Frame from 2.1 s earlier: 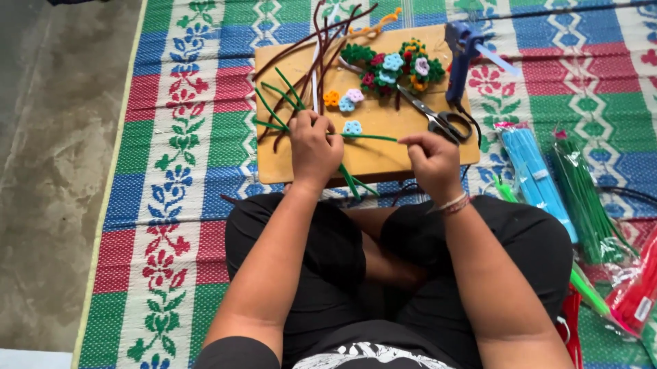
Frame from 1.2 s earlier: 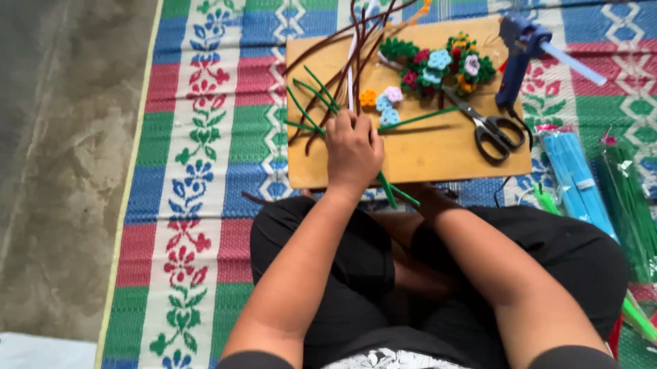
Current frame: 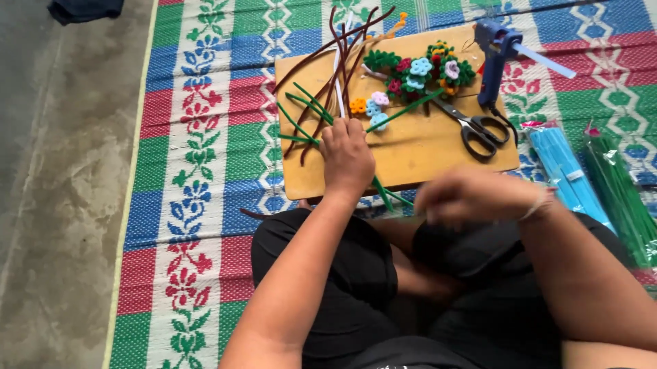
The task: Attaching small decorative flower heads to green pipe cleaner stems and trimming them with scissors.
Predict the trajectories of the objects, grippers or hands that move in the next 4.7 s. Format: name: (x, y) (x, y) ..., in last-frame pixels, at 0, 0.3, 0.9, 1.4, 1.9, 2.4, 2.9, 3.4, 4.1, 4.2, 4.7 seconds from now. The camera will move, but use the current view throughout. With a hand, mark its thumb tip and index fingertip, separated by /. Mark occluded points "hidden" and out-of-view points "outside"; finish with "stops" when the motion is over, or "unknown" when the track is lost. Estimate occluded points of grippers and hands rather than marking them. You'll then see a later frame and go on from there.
green pipe cleaner: (364, 131) (367, 127) (401, 120) (552, 94) (437, 130) (441, 167) (436, 155) (443, 151) (406, 129) (405, 130) (409, 126)
short green pipe cleaner piece: hidden (421, 126) (446, 125) stops
left hand: (363, 135)/(359, 135) (362, 129)/(364, 132) (367, 135)/(365, 131) (374, 144)/(369, 125) (370, 90)/(387, 78) (404, 100)/(422, 96) (436, 112)/(458, 109) (443, 117)/(462, 126) (383, 92)/(398, 104) (384, 92)/(400, 104) (390, 89)/(406, 95)
right hand: (437, 213)/(427, 210) (439, 124)/(450, 107) (451, 108)/(438, 109) (599, 104)/(591, 91) (486, 143)/(475, 142) (468, 145)/(458, 157) (448, 140)/(438, 147) (446, 134)/(441, 152) (441, 161)/(438, 160) (440, 167)/(437, 164) (434, 168)/(432, 156)

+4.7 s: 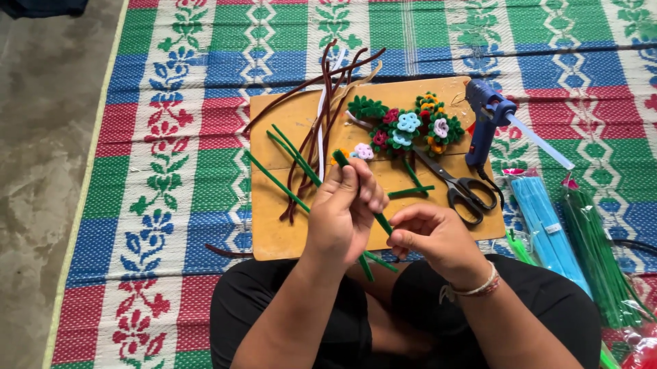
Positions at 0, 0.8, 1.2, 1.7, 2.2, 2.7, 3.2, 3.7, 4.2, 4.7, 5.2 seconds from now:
black-handled scissors: (452, 183) (450, 187) (461, 200) (438, 188) (400, 212) (410, 194) (418, 194) (410, 193) (397, 193) (397, 194) (379, 174)
green pipe cleaner: (368, 197) (369, 188) (343, 180) (340, 176) (345, 176) (370, 183) (377, 189) (345, 172) (343, 193) (371, 206) (395, 219)
cut green pipe cleaner length: hidden hidden hidden hidden hidden hidden hidden hidden (332, 167) (344, 184) (344, 184)
left hand: (346, 165)/(363, 175) (378, 192)/(380, 181) (354, 178)/(356, 162) (349, 169)/(357, 168) (354, 166)/(366, 168) (379, 179)/(391, 177) (383, 186)/(397, 184) (351, 165)/(352, 160) (335, 158)/(331, 146) (363, 173)/(361, 168) (387, 185)/(386, 176)
right hand: (392, 237)/(391, 222) (462, 205)/(472, 192) (472, 222)/(493, 226) (429, 218)/(446, 201) (428, 240)/(399, 242) (455, 213)/(392, 229) (455, 209)/(407, 226) (410, 219)/(425, 202) (399, 216)/(416, 199) (404, 216)/(415, 202) (402, 232)/(385, 232)

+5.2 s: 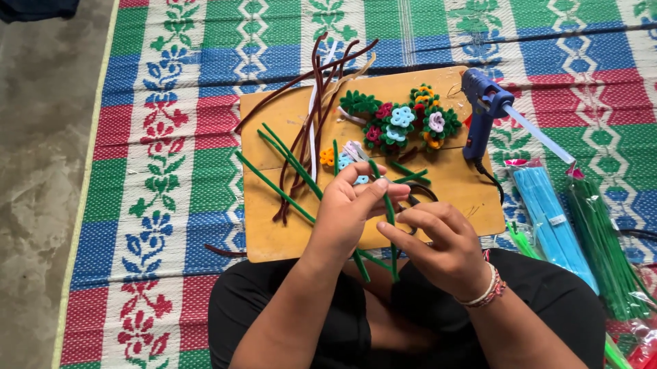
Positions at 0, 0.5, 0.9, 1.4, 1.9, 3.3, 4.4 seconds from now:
green pipe cleaner: (390, 215) (396, 219) (399, 210) (402, 205) (402, 203) (400, 208) (381, 188)
left hand: (382, 180)/(381, 171) (389, 183)/(399, 177) (391, 186)/(404, 180) (394, 193)/(410, 181) (404, 198)/(415, 186) (400, 192)/(414, 201) (379, 194)/(380, 188)
right hand: (396, 229)/(379, 229) (396, 230)/(397, 232) (398, 229)/(403, 236) (401, 220)/(408, 231) (401, 218)/(408, 229) (399, 227)/(403, 207) (406, 212)/(424, 203)

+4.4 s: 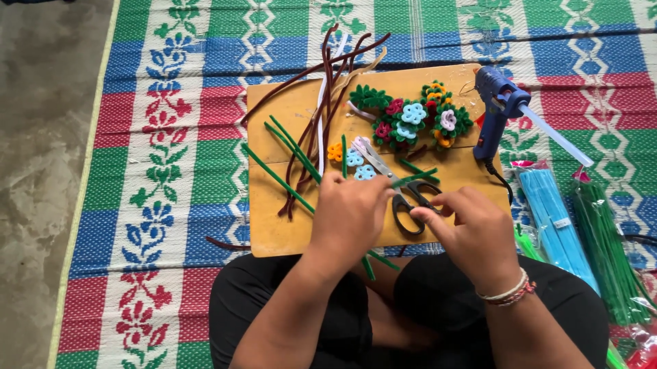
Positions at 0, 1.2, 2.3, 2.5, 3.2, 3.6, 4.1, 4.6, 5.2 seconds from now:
black-handled scissors: (396, 183) (411, 210) (409, 192) (408, 195) (423, 191) (459, 174) (417, 202) (406, 191) (402, 206)
green pipe cleaner: (392, 186) (354, 165) (383, 176) (382, 175) (391, 185) (399, 175) (428, 177) stops
cut green pipe cleaner length: (345, 172) (345, 172) (345, 172) (345, 172) (345, 172) (345, 172) (345, 172) (344, 160) (322, 161)
left hand: (390, 192)/(392, 186) (361, 160)/(363, 167) (390, 175)/(392, 173) (386, 173)/(390, 173) (386, 179)/(401, 183) (410, 186)/(402, 145) (330, 168)/(336, 164) (345, 168)/(339, 177) (322, 162)/(325, 166)
right hand: (416, 211)/(435, 202) (421, 234)/(416, 244) (431, 214)/(398, 230) (425, 217)/(401, 233) (459, 219)/(408, 229) (450, 203)/(437, 200) (404, 227)/(406, 210) (411, 220)/(421, 191) (410, 232)/(427, 214)

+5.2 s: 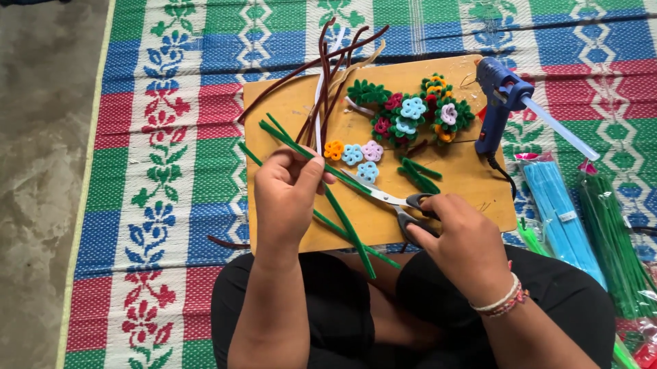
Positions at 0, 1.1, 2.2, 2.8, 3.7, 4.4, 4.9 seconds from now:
cut green pipe cleaner length: (316, 160) (405, 233) (417, 202) (423, 200) (423, 197) (418, 211) (358, 169)
left hand: (318, 160)/(321, 163) (401, 190)/(405, 191) (409, 196)/(422, 187) (423, 203)/(432, 198) (419, 186)/(427, 182) (408, 214)/(410, 219) (358, 174)/(359, 174)
right hand: (409, 229)/(426, 210) (413, 232)/(405, 228) (417, 213)/(417, 232) (418, 209)/(422, 233) (424, 217)/(426, 203) (426, 212)/(423, 205) (411, 235)/(420, 214)

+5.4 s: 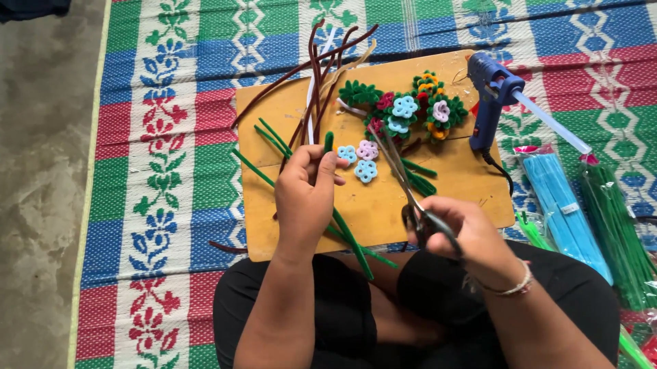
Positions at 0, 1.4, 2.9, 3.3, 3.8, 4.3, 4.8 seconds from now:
black-handled scissors: (413, 203) (439, 176) (391, 195) stops
cut green pipe cleaner length: (326, 154) (389, 169) (397, 169) stops
green pipe cleaner: (321, 193) (321, 193) (323, 195) (337, 166) (363, 169) (390, 143) (337, 201)
green pipe cleaner: (315, 184) (315, 184) (316, 185) (335, 162) (358, 161) (320, 177) (326, 181)
left hand: (330, 153)/(339, 155) (393, 178)/(391, 164) (322, 188)/(313, 204) (340, 168)/(340, 180) (366, 176)/(365, 186) (323, 168)/(317, 184) (292, 144)/(303, 135)
right hand: (426, 244)/(411, 224) (427, 202)/(432, 189) (378, 232)/(382, 224) (377, 232)/(374, 221) (383, 234)/(382, 227) (409, 203)/(402, 199) (388, 259)/(376, 217)

